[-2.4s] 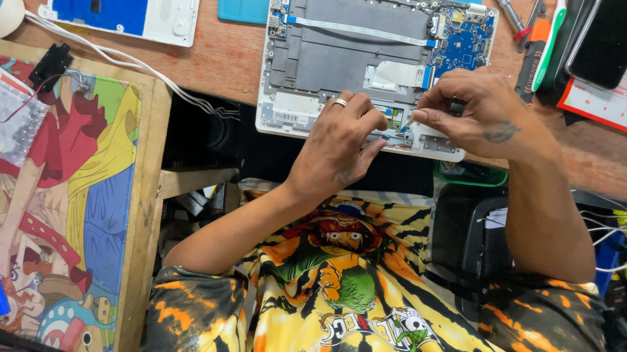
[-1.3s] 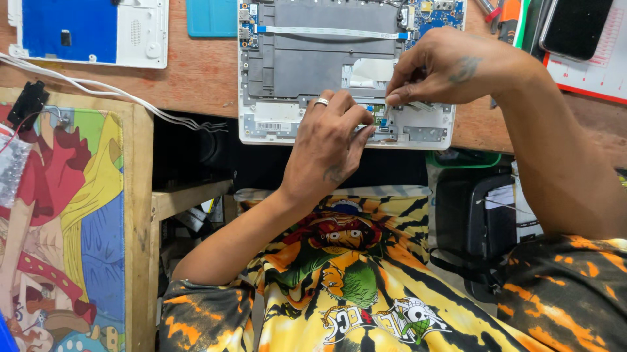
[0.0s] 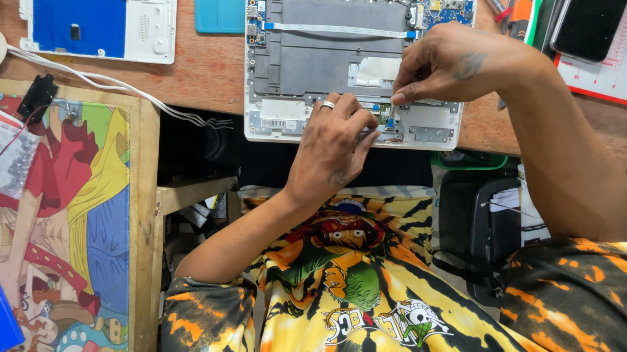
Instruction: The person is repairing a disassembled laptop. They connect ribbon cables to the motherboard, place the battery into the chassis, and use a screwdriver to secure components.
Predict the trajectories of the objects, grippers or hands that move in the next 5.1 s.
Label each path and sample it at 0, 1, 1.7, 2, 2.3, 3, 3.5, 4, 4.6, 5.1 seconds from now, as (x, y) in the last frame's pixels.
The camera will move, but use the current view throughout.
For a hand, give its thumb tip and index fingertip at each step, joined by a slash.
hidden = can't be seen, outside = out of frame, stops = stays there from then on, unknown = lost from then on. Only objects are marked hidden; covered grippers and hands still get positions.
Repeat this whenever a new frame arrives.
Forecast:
right hand: (400, 103)/(404, 92) (396, 120)/(396, 106) (393, 122)/(400, 110) stops

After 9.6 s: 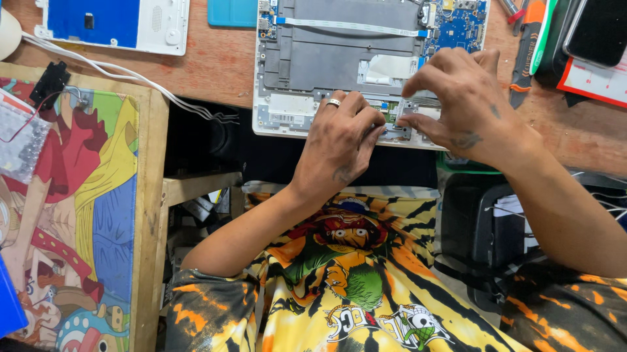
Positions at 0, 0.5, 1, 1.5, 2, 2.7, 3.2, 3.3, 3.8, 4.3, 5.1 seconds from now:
short white ribbon cable with blue ends: (419, 105) (408, 111) (407, 107) (407, 107) (408, 109) (406, 108) (404, 107) (404, 107) (408, 105) (426, 100) (428, 96)
left hand: (383, 130)/(380, 125) (382, 129)/(380, 124) (390, 145)/(381, 118) (391, 144)/(381, 120) (390, 144)/(382, 121) (389, 145)/(390, 128) (386, 147)/(396, 124) (385, 146)/(395, 123) (384, 143)/(395, 120) (406, 121)/(414, 93) (415, 105)/(425, 80)
right hand: (402, 123)/(406, 99) (409, 130)/(401, 123) (418, 127)/(401, 114) (417, 126)/(401, 114) (418, 126)/(402, 114) (417, 126)/(400, 115) (414, 126)/(399, 114) (415, 125)/(399, 113) (422, 119)/(413, 108) (454, 105)/(464, 89) (442, 108)/(448, 104)

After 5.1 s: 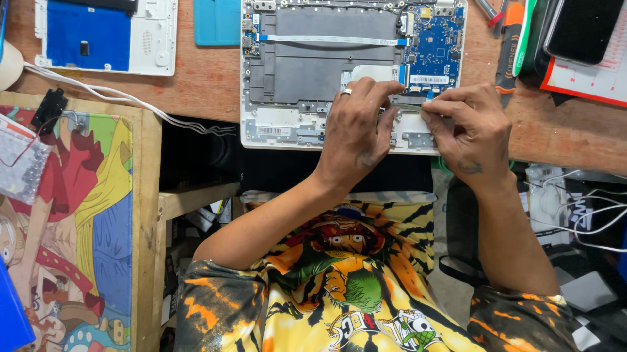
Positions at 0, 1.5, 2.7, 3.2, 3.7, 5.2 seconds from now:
left hand: (394, 112)/(401, 87) (411, 107)/(414, 102) (410, 112)/(412, 99) (418, 110)/(412, 103) stops

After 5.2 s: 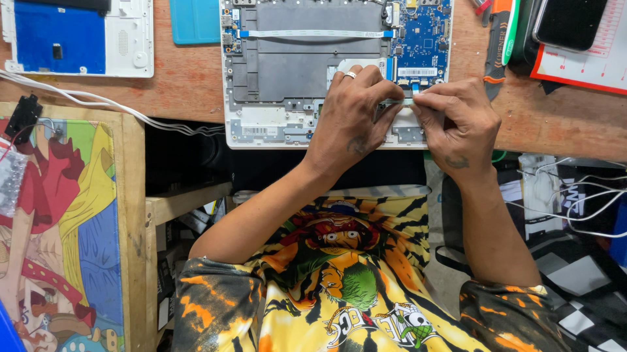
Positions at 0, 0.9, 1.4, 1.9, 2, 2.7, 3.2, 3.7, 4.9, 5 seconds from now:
left hand: (403, 108)/(397, 102) (401, 104)/(394, 100) (401, 105)/(394, 99) (399, 104)/(394, 97) (400, 103)/(394, 96) (399, 102)/(393, 95) (399, 102)/(393, 95) (399, 103)/(392, 96) (388, 99)/(386, 91) (380, 95)/(380, 89)
right hand: (414, 103)/(419, 95) (422, 91)/(432, 74) (421, 88)/(427, 77) (417, 85)/(424, 69) (416, 86)/(422, 71) (417, 84)/(418, 76) (420, 87)/(416, 80) (416, 95)/(414, 80) stops

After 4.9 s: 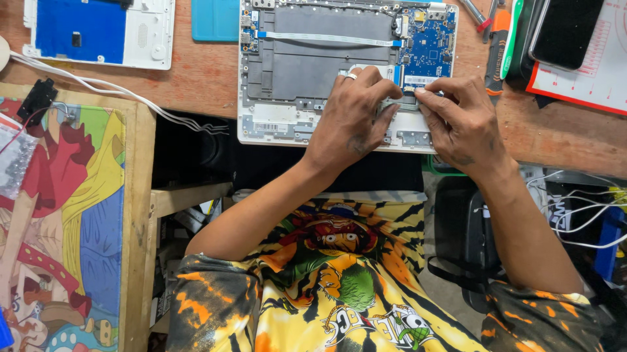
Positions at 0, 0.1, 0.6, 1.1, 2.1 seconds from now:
left hand: (396, 107)/(395, 99) (389, 102)/(390, 96) (352, 114)/(384, 99) (356, 118)/(381, 103) (355, 119)/(384, 102)
right hand: (420, 105)/(417, 93) (420, 105)/(418, 93) (430, 101)/(430, 91) (404, 132)/(407, 109) (401, 129)/(399, 109)

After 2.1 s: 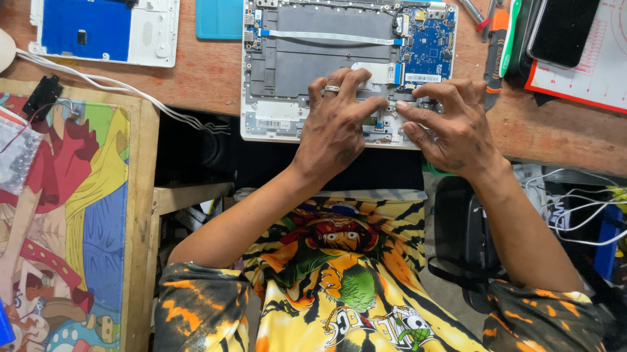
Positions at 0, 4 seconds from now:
right hand: (400, 130)/(399, 110) (466, 52)/(473, 38)

